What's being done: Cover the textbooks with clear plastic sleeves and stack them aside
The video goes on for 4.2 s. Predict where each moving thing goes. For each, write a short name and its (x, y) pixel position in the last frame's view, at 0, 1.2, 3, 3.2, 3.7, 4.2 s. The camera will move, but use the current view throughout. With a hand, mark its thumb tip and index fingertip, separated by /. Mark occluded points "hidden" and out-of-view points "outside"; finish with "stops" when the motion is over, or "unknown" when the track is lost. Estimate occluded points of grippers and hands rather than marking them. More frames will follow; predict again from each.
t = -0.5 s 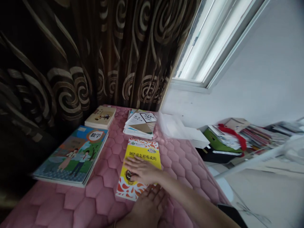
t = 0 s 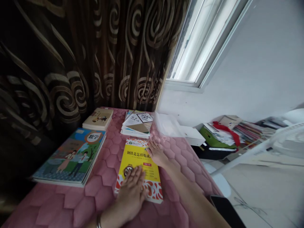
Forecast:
clear plastic book sleeve: (139, 167) (139, 167) (141, 162) (141, 162) (140, 160) (139, 139)
right hand: (147, 149)/(148, 142) (154, 163)/(155, 152) (146, 186)/(143, 176) (145, 188)/(143, 177) (152, 187)/(144, 181) (156, 133)/(153, 137)

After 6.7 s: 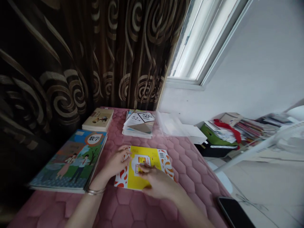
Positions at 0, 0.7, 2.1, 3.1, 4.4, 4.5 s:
yellow book with red and white patterned borders: (144, 167) (145, 169) (148, 165) (148, 172) stops
clear plastic book sleeve: (144, 152) (145, 153) (147, 144) hidden (144, 139) (146, 141)
left hand: (129, 160)/(132, 155) (127, 185)/(132, 181) (144, 188)/(149, 179) unknown
right hand: (143, 189)/(136, 176) (158, 193)/(152, 181) (149, 154)/(143, 144) (136, 161)/(137, 147) (131, 167)/(129, 152) (132, 166)/(130, 152)

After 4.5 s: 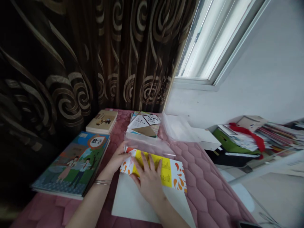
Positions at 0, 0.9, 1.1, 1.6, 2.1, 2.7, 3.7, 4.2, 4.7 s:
yellow book with red and white patterned borders: (152, 184) (150, 182) (151, 182) (151, 182) (150, 181) (151, 179) stops
clear plastic book sleeve: (150, 146) (148, 143) (149, 142) (148, 141) (148, 140) (147, 137) (148, 136) (149, 135) (149, 134)
left hand: (133, 154)/(132, 141) (131, 154)/(127, 145) (132, 154)/(127, 146) (134, 157)/(128, 145) (133, 156)/(127, 146) stops

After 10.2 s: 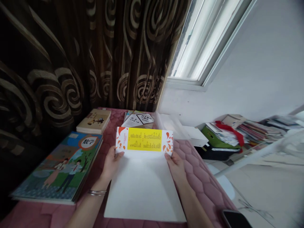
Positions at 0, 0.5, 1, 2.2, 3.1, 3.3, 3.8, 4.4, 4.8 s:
yellow book with red and white patterned borders: (144, 172) (144, 170) (142, 168) (140, 181) (138, 181) (139, 181) (137, 182) (137, 179) (136, 177)
clear plastic book sleeve: (144, 137) (145, 136) hidden (139, 150) stops
left hand: (124, 151)/(119, 148) (122, 152)/(120, 144) (147, 225)/(149, 200) (137, 180)/(139, 164) (135, 168)/(132, 158) (135, 168)/(132, 158) (134, 168)/(132, 158) (135, 168)/(132, 159) (129, 151)/(132, 145)

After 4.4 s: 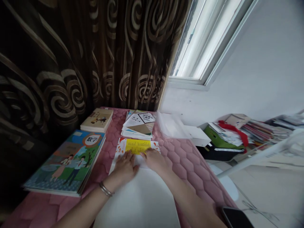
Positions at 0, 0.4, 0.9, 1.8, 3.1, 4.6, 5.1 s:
yellow book with red and white patterned borders: (138, 175) (138, 173) (140, 174) (139, 172) (140, 170) (137, 174) (137, 172)
left hand: (136, 165)/(134, 156) (131, 148)/(134, 143) (132, 148)/(131, 140) (129, 147)/(118, 138) (131, 164)/(127, 155) (154, 171)/(154, 160) (168, 173)/(162, 159)
right hand: (141, 153)/(143, 154) (134, 149)/(133, 142) (150, 150)/(152, 144) (151, 150)/(154, 144) (117, 143)/(124, 145) (159, 153)/(162, 155) (158, 152)/(162, 154)

